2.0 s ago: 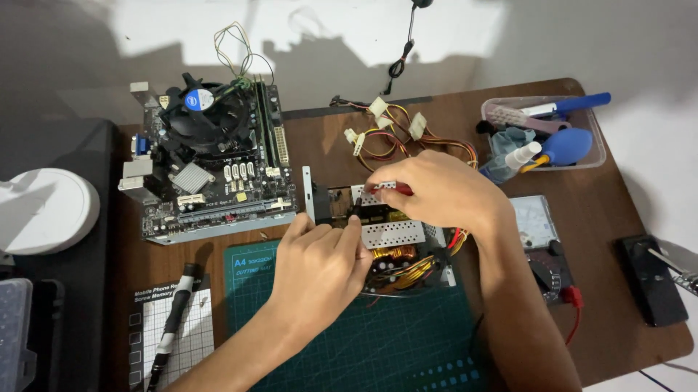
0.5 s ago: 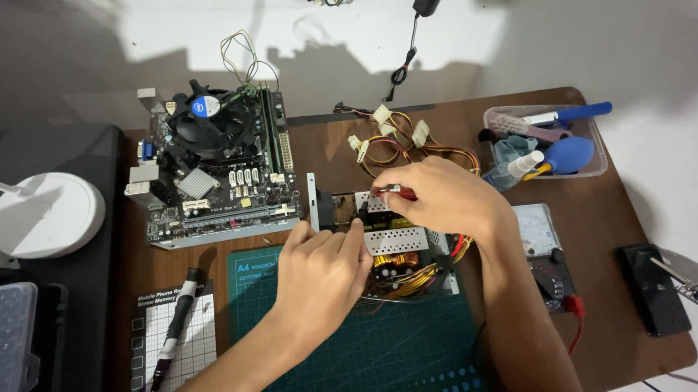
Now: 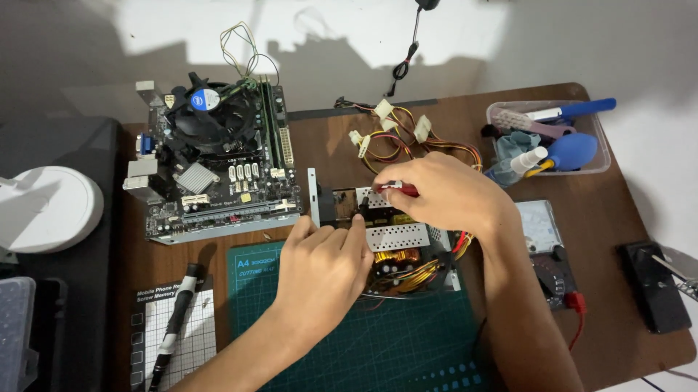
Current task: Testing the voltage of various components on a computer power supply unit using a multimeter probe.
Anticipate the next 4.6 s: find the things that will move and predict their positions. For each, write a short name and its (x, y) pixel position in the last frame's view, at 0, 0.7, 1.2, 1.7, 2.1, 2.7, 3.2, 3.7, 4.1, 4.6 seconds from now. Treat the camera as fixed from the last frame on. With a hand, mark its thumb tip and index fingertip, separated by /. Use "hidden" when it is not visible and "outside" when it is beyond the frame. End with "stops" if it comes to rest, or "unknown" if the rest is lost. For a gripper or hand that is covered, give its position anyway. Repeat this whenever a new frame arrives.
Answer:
left hand: (360, 236)/(360, 220) (360, 235)/(360, 220) (360, 236)/(363, 219) (361, 233)/(361, 220) (360, 234)/(362, 221) (360, 236)/(358, 225) (360, 236)/(356, 231) (357, 236)/(352, 249) stops

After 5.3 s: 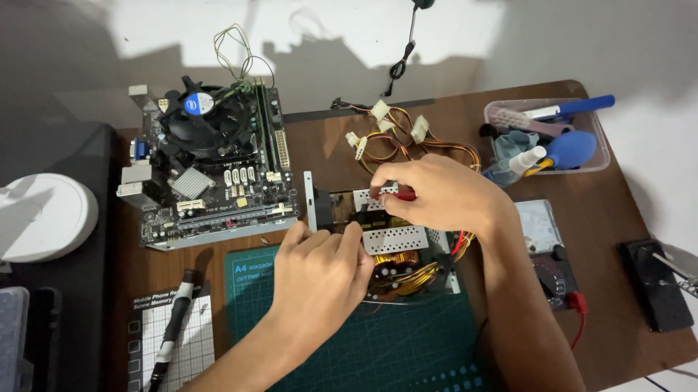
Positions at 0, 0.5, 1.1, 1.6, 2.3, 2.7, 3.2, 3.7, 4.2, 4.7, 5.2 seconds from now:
left hand: (355, 240)/(349, 255) (355, 239)/(355, 238) (356, 238)/(357, 230) (355, 239)/(354, 234) (358, 237)/(356, 223) (358, 237)/(358, 223) (356, 238)/(352, 245) (353, 238)/(351, 251) stops

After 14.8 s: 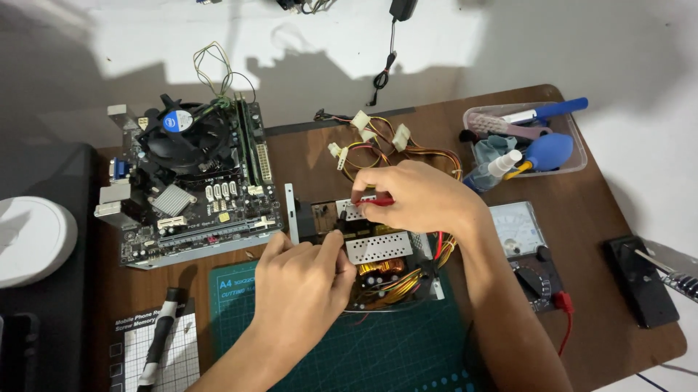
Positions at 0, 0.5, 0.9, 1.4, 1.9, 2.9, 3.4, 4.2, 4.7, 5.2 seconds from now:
left hand: (337, 249)/(333, 264) (336, 248)/(332, 266) (336, 250)/(332, 266) (336, 250)/(333, 268) (335, 251)/(334, 268) (334, 250)/(333, 258) (335, 249)/(333, 257) (334, 250)/(332, 265) (342, 248)/(342, 238) (339, 247)/(341, 247)

